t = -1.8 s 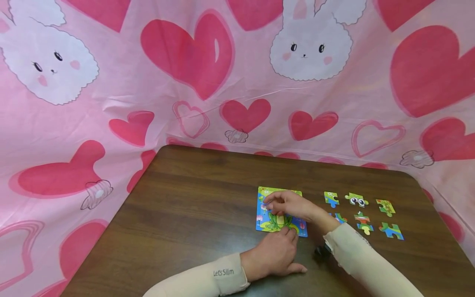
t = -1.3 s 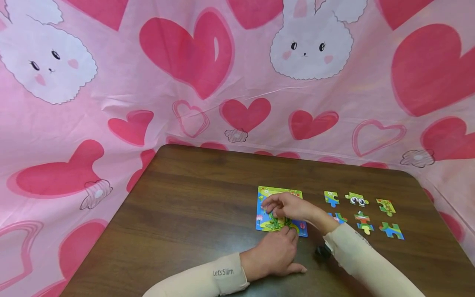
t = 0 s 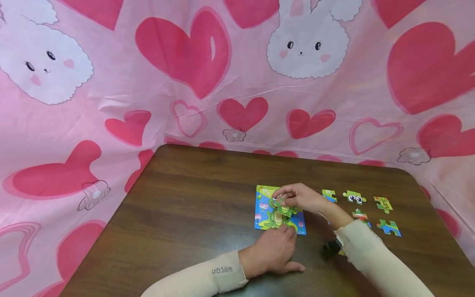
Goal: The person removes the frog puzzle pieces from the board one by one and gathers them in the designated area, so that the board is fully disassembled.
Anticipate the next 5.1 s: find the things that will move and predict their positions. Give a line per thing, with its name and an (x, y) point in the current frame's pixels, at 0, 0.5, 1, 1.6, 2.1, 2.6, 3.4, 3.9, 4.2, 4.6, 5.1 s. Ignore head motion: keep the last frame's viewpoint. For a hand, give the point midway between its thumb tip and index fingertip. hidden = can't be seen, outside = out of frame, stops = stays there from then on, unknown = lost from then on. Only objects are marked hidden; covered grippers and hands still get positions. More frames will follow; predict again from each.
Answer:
green frog belly puzzle piece: (284, 208) (302, 207) (329, 212) (358, 222) (374, 236) (380, 248) stops
right hand: (278, 202) (297, 200) (322, 204) (352, 214) (366, 227) (371, 243) (372, 242) (373, 240) (371, 224) (365, 215) (339, 201)

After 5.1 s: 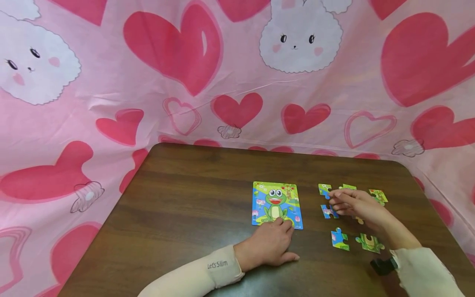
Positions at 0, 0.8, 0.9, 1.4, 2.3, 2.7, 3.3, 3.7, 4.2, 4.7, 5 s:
blue and green corner puzzle piece: (294, 219) (294, 219) (294, 219) (294, 219) (294, 219) (294, 219) (293, 217) (295, 208) (323, 206) (355, 212) (377, 219)
left hand: (295, 248) (278, 215) (275, 214) (266, 211) unknown
right hand: (335, 196) (297, 189) (295, 190) (288, 193) (283, 203) (283, 204) (283, 211) (290, 200) (318, 195) (350, 200) (372, 207)

